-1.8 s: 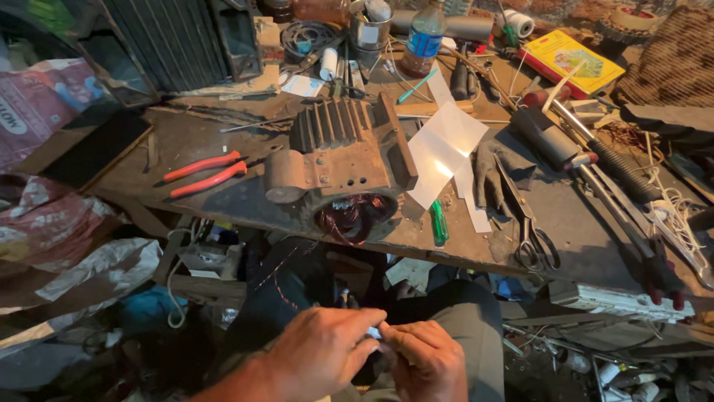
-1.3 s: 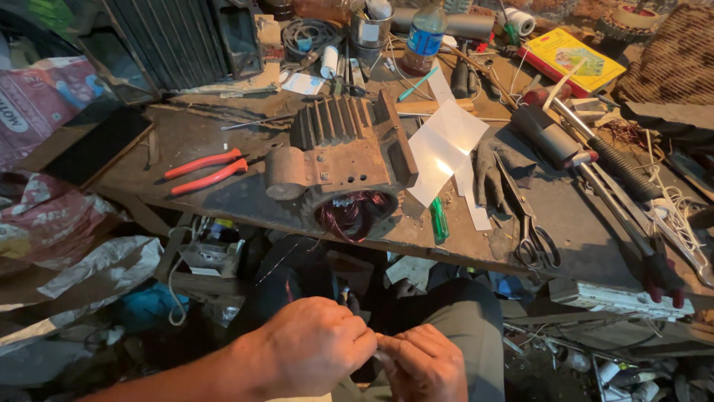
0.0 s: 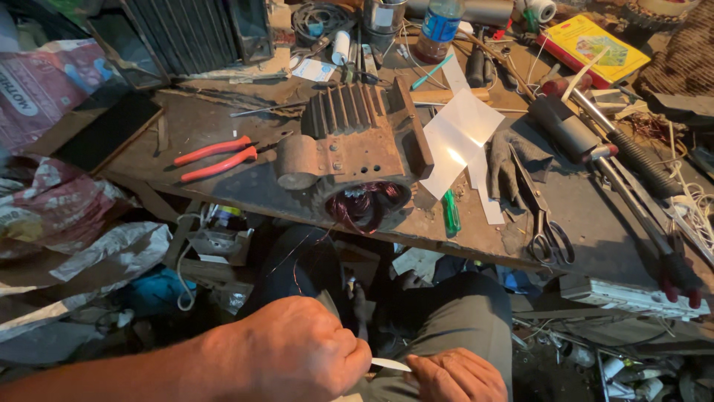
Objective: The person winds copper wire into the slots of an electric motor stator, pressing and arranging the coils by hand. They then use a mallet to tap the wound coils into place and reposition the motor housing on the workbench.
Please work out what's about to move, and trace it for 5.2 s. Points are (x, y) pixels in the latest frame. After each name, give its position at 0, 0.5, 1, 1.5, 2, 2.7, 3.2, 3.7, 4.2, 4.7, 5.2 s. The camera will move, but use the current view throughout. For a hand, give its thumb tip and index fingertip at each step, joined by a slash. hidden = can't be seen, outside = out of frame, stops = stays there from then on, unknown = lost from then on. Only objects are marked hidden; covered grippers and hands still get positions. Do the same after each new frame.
rusty finned motor stator housing: (355, 154) (355, 154) (355, 154) (348, 157) (330, 167) (331, 162) (330, 163) (331, 163) (326, 163) stops
small white insulation paper strip: (389, 364) (398, 353) (406, 318) (419, 271) hidden hidden hidden hidden hidden hidden hidden
left hand: (333, 383)/(327, 360) (362, 365)/(359, 352) (351, 105)/(341, 87) (324, 100)/(319, 102) (272, 111)/(287, 119) (310, 125)/(318, 125) (311, 120)/(320, 119) (300, 125)/(308, 124) (297, 119)/(308, 123) (292, 125)/(303, 127) (302, 120)/(314, 122)
right hand: (411, 368)/(421, 357) (408, 365)/(408, 345) (423, 336)/(426, 327) (431, 292)/(435, 277) (387, 207)/(390, 204) (387, 204)/(390, 212) (380, 213)/(383, 215) (379, 210)/(383, 212) (372, 217)/(376, 214) (387, 211)/(391, 205) (386, 212)/(389, 206)

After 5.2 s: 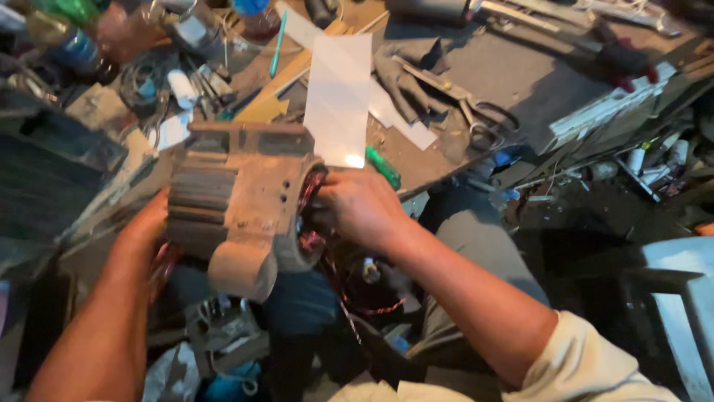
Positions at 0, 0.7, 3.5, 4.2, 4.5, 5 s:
rusty finned motor stator housing: (245, 204) (244, 206) (261, 217) (218, 237) (220, 226) (215, 243)
left hand: (200, 185)/(214, 176) (199, 182)/(213, 173) (223, 202)/(232, 189) (195, 240)/(204, 229) (187, 251)/(197, 240) (196, 251)/(206, 242)
right hand: (328, 211)/(327, 204) (341, 215)/(338, 209) (312, 207)/(321, 164) (245, 150)/(262, 95) (300, 113)/(291, 91) (311, 179)/(316, 166)

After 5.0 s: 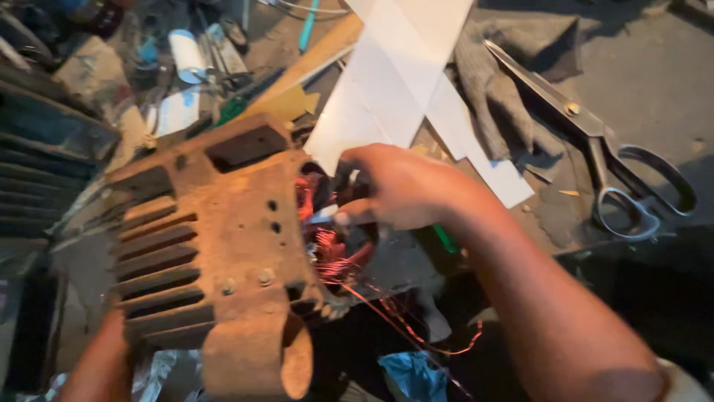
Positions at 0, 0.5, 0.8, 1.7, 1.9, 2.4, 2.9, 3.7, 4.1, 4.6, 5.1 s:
rusty finned motor stator housing: (223, 246) (246, 243) (258, 238) (281, 232) (292, 233) (290, 224) (281, 230) (211, 267) (198, 273) (241, 253) (352, 215)
left hand: (199, 258)/(214, 241) (205, 261)/(220, 245) (206, 263)/(221, 246) (212, 262)/(226, 242) (239, 273)/(246, 243) (216, 220)/(242, 223) (221, 257)/(235, 240) (173, 299)/(192, 285) (163, 295)/(184, 286) (178, 266)/(201, 261) (241, 207)/(266, 216)
right hand: (335, 216)/(346, 189) (346, 215)/(355, 196) (335, 222)/(346, 195) (346, 211)/(355, 185) (345, 202)/(352, 172) (341, 202)/(346, 175) (346, 206)/(347, 175) (322, 221)/(345, 196) (323, 223)/(353, 194) (325, 222)/(345, 188) (383, 192)/(363, 167)

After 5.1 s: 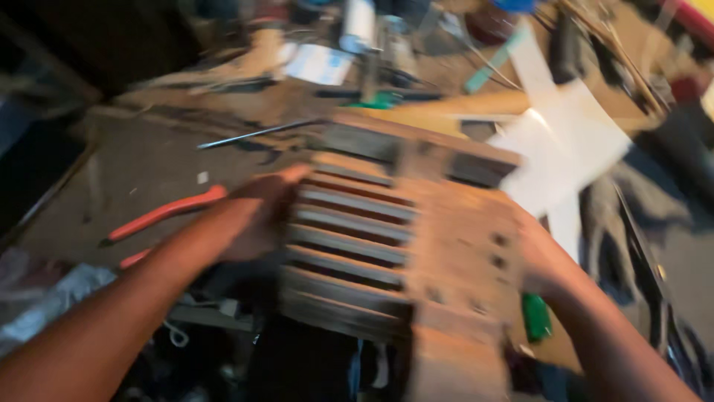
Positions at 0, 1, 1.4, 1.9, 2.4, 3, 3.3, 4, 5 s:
rusty finned motor stator housing: (407, 246) (528, 198) (491, 224) (397, 222) (366, 224) (374, 246) (374, 246) (374, 246) (395, 262)
thin copper lead wires: (506, 372) (506, 372) (506, 372) (506, 372) (506, 372) (364, 348) (367, 338) (367, 334) outside
left hand: (302, 178)/(316, 198) (366, 219)/(368, 210) (360, 212)/(361, 174) (342, 241)/(297, 194) (312, 124)/(322, 108) (362, 358)/(347, 341) (344, 332)/(334, 325) (341, 341)/(333, 330) (409, 282)/(376, 173)
right hand: (466, 246)/(450, 213) (562, 280)/(550, 252) (518, 273)/(509, 243) (562, 154)/(504, 133) (524, 291)/(484, 236) (368, 347)/(386, 344) (371, 343)/(388, 346) (368, 327)/(387, 324) (399, 317)/(389, 317)

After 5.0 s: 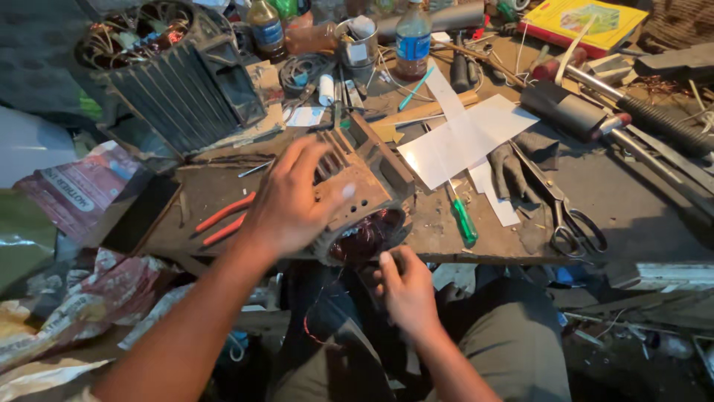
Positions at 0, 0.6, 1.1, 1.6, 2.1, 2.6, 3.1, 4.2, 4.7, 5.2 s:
thin copper lead wires: (318, 307) (318, 307) (318, 307) (318, 307) (318, 307) (318, 307) (309, 268) (258, 262) (274, 272) (283, 288)
left hand: (353, 188)/(329, 142) (372, 195)/(352, 142) (369, 190)/(347, 137) (355, 163)/(329, 119) (308, 211)/(297, 186) (296, 197)/(302, 168) (315, 273)/(307, 255) (235, 285)/(252, 287) (256, 297)/(268, 300) (261, 309)/(272, 306)
right hand: (383, 256)/(381, 265) (382, 247)/(383, 261) (341, 359)/(336, 347) outside (405, 165)/(402, 149) (397, 190)/(406, 167) (352, 291)/(349, 272) (329, 264)/(313, 262) (354, 277)/(346, 271) (358, 280)/(370, 263)

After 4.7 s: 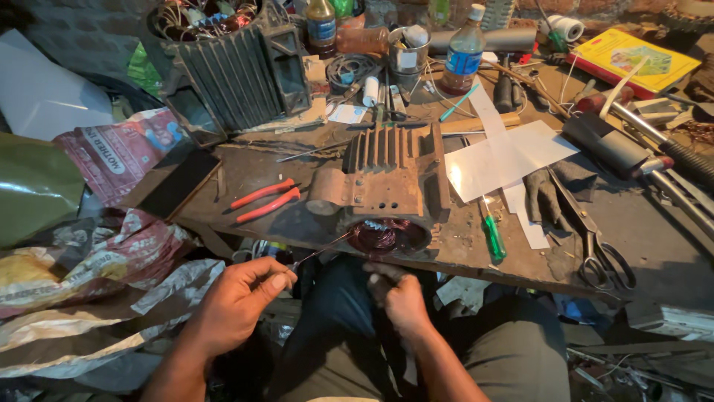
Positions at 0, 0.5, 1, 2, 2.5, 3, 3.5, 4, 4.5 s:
thin copper lead wires: (310, 257) (311, 275) (311, 310) (323, 325) (290, 265) (306, 262) (356, 267) (371, 275) (380, 269)
left hand: (283, 279)/(293, 285) (284, 292)/(294, 291) (302, 315)/(303, 315) (314, 344)/(310, 336) (254, 270)/(252, 266) (253, 301)/(262, 284) (368, 279)/(367, 277) (354, 292)/(361, 295) (374, 273)/(372, 263)
right hand: (372, 277)/(364, 270) (379, 280)/(393, 265) (342, 314)/(332, 293) (353, 313)/(349, 291) (360, 329)/(360, 308) (390, 273)/(393, 272) (405, 274)/(416, 267) (423, 250)/(425, 252) (410, 275)/(412, 279)

